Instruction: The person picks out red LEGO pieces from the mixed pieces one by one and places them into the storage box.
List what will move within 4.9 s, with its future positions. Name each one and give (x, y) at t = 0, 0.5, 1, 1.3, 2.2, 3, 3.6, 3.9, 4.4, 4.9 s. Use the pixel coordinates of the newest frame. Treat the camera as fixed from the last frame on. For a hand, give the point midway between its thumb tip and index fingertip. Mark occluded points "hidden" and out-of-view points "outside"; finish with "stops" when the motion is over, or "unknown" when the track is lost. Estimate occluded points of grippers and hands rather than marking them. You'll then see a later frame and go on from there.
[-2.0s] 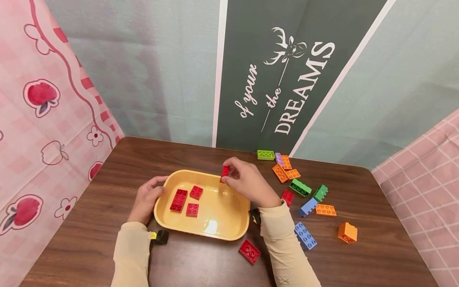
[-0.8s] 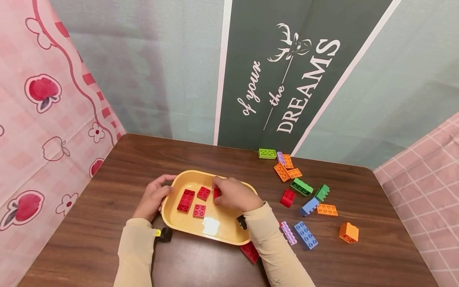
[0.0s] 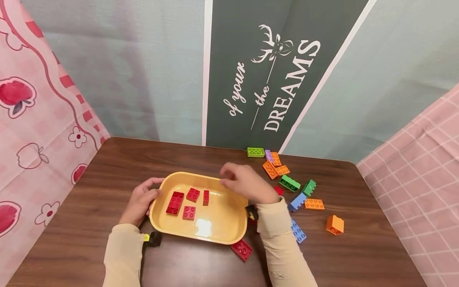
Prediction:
wide red brick: (279, 191) (279, 191) (270, 197) (268, 196) (268, 170) (260, 173) (238, 179) (228, 182) (223, 193) (224, 204)
right hand: (225, 181) (287, 189) (270, 191) (267, 193) (274, 175) (262, 175) (239, 182) (229, 186) (224, 197) (228, 205)

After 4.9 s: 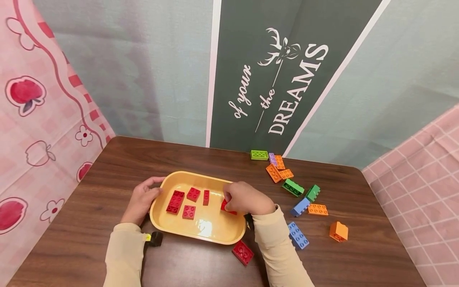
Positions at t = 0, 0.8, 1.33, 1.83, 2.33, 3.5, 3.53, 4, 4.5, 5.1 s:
wide red brick: (227, 206) (225, 211) (222, 214) (223, 202) (217, 200) stops
narrow red brick: (266, 231) (266, 231) (266, 231) (266, 231) (266, 231) (226, 182) (223, 181) (211, 190) (205, 207) hidden
right hand: (231, 208) (229, 207) (226, 212) (229, 204) (269, 222) (232, 191) (229, 191) (218, 196) (207, 213) unknown

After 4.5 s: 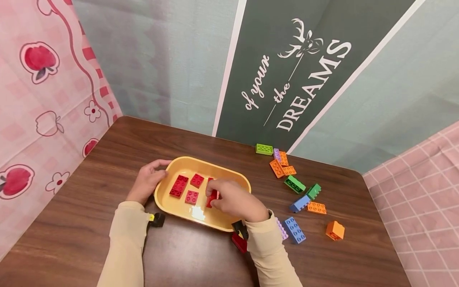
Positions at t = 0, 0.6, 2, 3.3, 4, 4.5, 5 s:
wide red brick: (255, 211) (255, 211) (255, 211) (264, 174) (237, 185) (224, 195) (219, 200)

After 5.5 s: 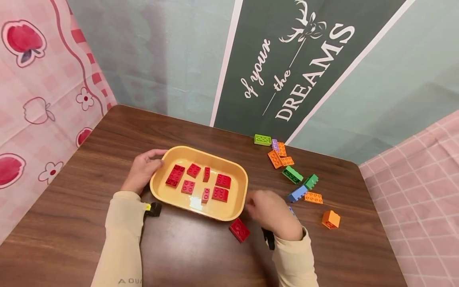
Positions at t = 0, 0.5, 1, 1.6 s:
wide red brick: (240, 230) (255, 212) (256, 185) (212, 202)
right hand: (246, 209) (255, 214) (256, 190) (216, 206)

